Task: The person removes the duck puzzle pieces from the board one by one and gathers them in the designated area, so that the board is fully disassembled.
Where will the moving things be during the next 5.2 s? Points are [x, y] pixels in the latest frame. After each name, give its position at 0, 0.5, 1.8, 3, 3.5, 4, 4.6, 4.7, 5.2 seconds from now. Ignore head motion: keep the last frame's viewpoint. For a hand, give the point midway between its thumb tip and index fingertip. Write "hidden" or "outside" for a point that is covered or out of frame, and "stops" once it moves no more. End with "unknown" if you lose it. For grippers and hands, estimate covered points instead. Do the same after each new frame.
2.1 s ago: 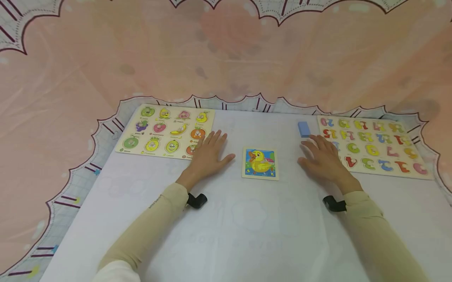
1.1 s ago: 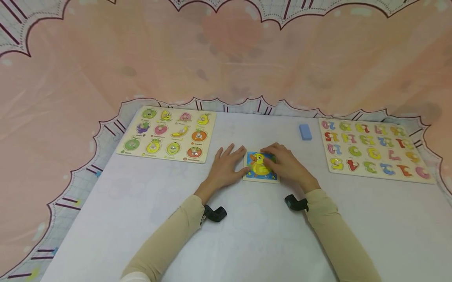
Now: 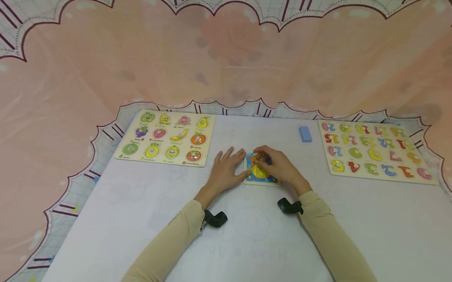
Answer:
blue puzzle piece with duck beak: [254, 157] [254, 157] [275, 152] [285, 153] stops
right hand: [250, 157] [249, 156] [273, 151] [282, 152] [258, 157] [254, 158] [254, 158] [253, 158] [258, 154]

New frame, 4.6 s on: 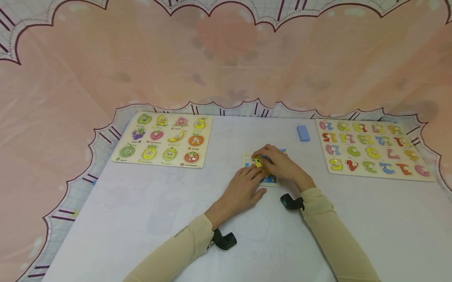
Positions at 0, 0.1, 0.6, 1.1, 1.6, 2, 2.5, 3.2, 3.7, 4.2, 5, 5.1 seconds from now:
puzzle piece with yellow duck head: [259, 161] [259, 160] [265, 155] [277, 152] [288, 150] [294, 151] stops
right hand: [252, 159] [251, 158] [256, 154] [269, 150] [281, 148] [288, 148] [289, 150] [289, 149] [275, 151] [262, 161] [260, 158] [260, 157]

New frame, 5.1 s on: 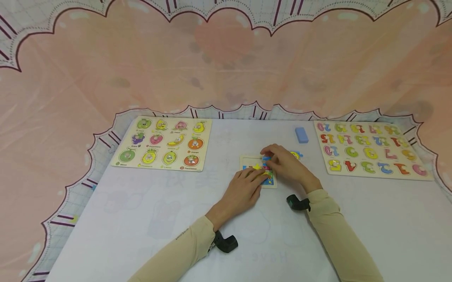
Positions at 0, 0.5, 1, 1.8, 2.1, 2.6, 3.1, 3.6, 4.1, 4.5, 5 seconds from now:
blue and green corner puzzle piece: [266, 160] [267, 160] [278, 154] [299, 148] [304, 149] [309, 152] [308, 155] stops
left hand: [260, 180] [260, 181] [260, 180] [260, 180] [260, 181] [261, 181] [260, 180] [251, 170] [243, 166] [243, 167] unknown
right hand: [259, 159] [258, 161] [268, 155] [290, 148] [297, 149] [302, 150] [302, 151] [289, 149] [270, 155] [254, 164] [247, 169]

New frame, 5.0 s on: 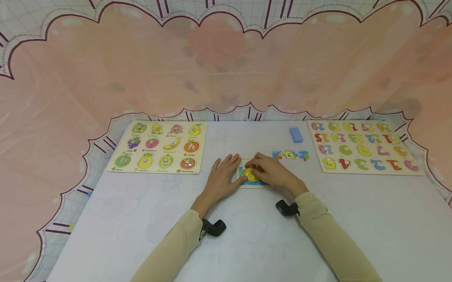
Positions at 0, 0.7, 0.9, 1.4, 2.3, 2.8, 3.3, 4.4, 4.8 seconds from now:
blue and yellow duck chest piece: [245, 171] [245, 170] [245, 170] [252, 166] [274, 165] [278, 166] [278, 168] hidden hidden
right hand: [244, 169] [244, 170] [243, 169] [251, 165] [273, 164] [276, 165] [276, 166] [252, 170] [253, 170]

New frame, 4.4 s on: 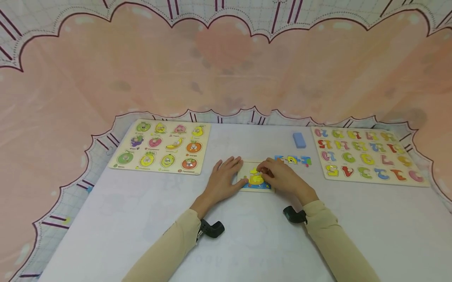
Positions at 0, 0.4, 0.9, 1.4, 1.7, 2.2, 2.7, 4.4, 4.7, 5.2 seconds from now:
yellow duck body puzzle piece: [256, 175] [256, 174] [257, 172] [260, 171] [265, 170] [281, 168] [293, 171] hidden hidden hidden
right hand: [254, 173] [255, 173] [255, 172] [258, 170] [263, 169] [280, 166] [291, 170] [257, 176] stops

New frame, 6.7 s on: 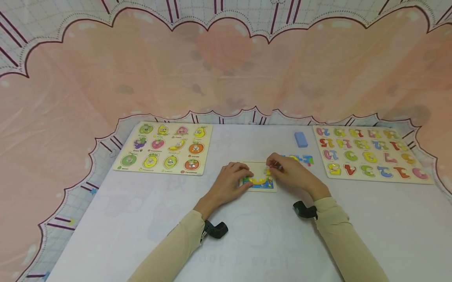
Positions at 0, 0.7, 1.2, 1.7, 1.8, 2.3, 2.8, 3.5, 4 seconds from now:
pink and yellow duck tail piece: [270, 172] [285, 169] [295, 167] [306, 167] [306, 168] stops
right hand: [264, 168] [277, 165] [287, 163] [297, 164] [298, 165] [300, 168] [297, 166] [263, 171] [249, 179]

